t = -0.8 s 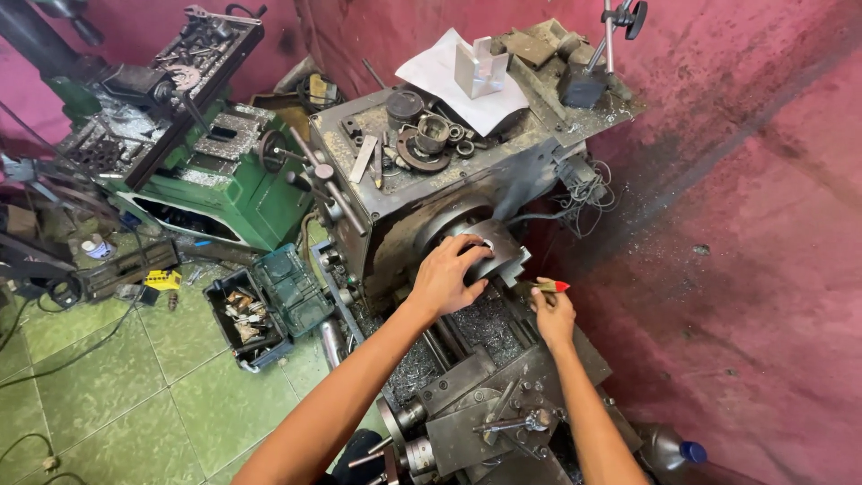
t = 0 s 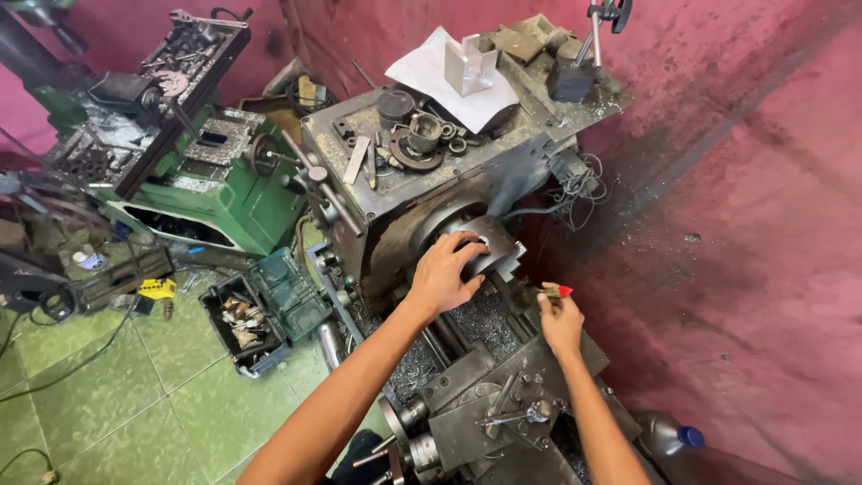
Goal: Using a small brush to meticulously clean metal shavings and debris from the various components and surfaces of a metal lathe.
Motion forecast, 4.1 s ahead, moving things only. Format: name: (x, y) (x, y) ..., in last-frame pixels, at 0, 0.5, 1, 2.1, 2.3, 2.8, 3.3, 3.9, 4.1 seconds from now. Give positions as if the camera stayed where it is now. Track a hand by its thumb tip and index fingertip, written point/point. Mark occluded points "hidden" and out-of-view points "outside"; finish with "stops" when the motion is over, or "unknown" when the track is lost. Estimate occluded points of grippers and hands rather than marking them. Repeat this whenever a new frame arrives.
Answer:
small brush with red-tipped handle: (552, 292) (538, 309) (542, 308) (428, 350) (428, 349) (418, 355) (417, 348) (412, 345) (408, 342)
left hand: (480, 280)/(484, 253) (479, 280)/(484, 253) (455, 278)/(468, 251) (384, 240)/(394, 237) (387, 240)/(391, 244) stops
right hand: (542, 296)/(546, 284) (527, 316)/(527, 303) (528, 320)/(531, 309) (419, 337)/(428, 335) (420, 340)/(429, 337) (414, 354)/(426, 352) (412, 344)/(423, 341) (407, 342)/(416, 337) (404, 336)/(413, 331)

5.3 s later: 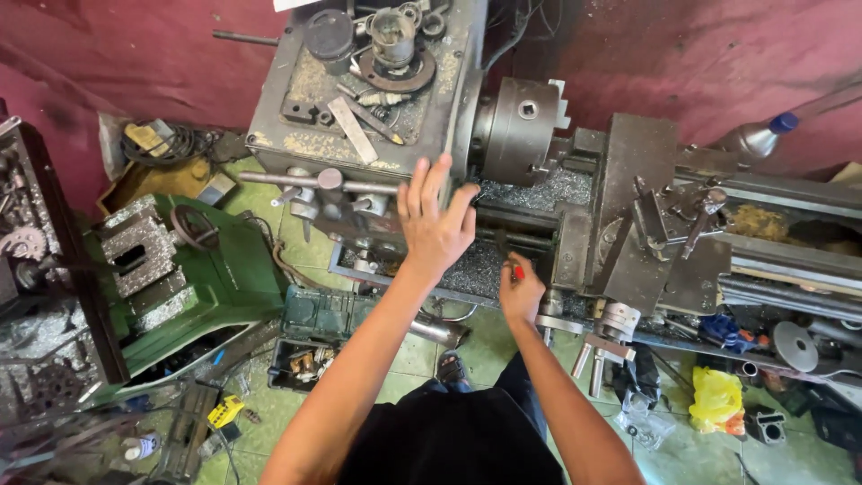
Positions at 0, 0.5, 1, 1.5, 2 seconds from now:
small brush with red-tipped handle: (510, 261) (522, 273) (522, 260) (530, 264) (533, 266)
left hand: (464, 195)/(473, 193) (489, 227)/(497, 211) (480, 219)/(483, 228) stops
right hand: (504, 264)/(507, 255) (512, 271)/(515, 261) (516, 265)/(521, 255) (524, 270)/(529, 259) (526, 273)/(530, 260)

